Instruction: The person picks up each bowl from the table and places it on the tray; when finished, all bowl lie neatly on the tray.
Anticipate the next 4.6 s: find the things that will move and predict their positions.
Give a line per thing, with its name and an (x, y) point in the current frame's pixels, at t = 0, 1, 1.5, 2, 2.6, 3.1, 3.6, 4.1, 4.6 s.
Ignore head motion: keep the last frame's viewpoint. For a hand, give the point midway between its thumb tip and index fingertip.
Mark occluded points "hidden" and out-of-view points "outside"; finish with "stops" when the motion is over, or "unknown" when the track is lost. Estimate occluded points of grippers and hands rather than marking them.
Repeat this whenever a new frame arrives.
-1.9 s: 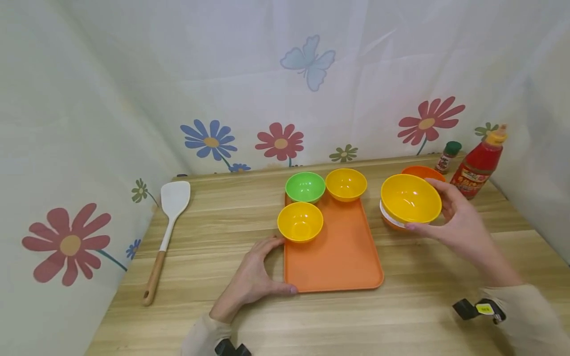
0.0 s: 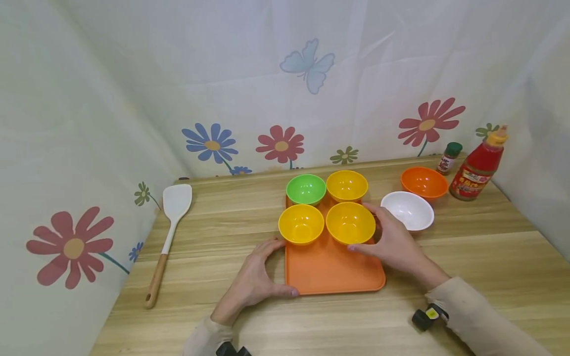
right hand: (346, 224) (349, 219) (390, 196) (417, 202) (409, 212) (403, 213) (402, 212) (403, 209) (398, 208)

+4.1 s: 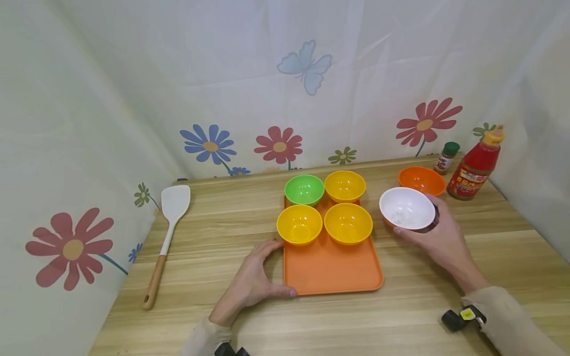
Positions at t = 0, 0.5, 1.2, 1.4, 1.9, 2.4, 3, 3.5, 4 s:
white bowl with red exterior: (407, 210) (401, 208) (378, 215) (368, 221) (345, 234) (323, 251) (312, 260) (308, 266) (308, 268)
right hand: (401, 209) (396, 208) (373, 214) (363, 221) (342, 234) (321, 249) (310, 257) (306, 264) (305, 265)

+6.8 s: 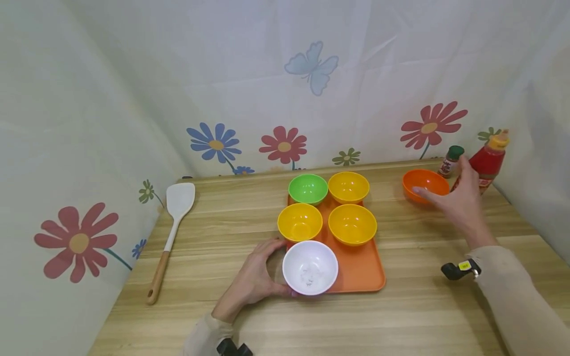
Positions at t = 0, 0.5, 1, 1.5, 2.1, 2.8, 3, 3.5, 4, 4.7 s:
orange bowl: (425, 187) (425, 187) (425, 187) (425, 187) (423, 184) (410, 184) (404, 188) (393, 205) (384, 229) (373, 256)
right hand: (431, 169) (429, 178) (424, 185) (422, 186) (421, 183) (406, 182) (401, 186) (392, 204) (381, 227) (370, 252)

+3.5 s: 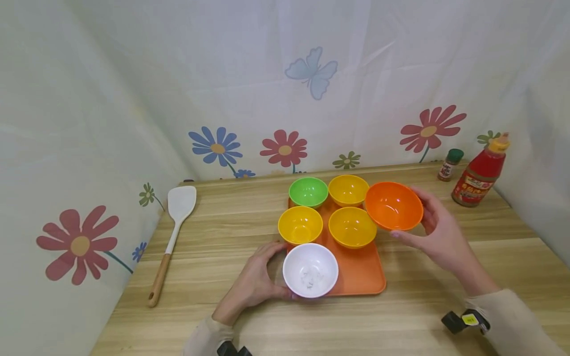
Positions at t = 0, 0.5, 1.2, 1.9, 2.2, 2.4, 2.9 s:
orange bowl: (394, 207) (385, 231) (374, 259) (367, 266) stops
right hand: (392, 207) (382, 230) (371, 254) (364, 262) (362, 263) (364, 262) (370, 257)

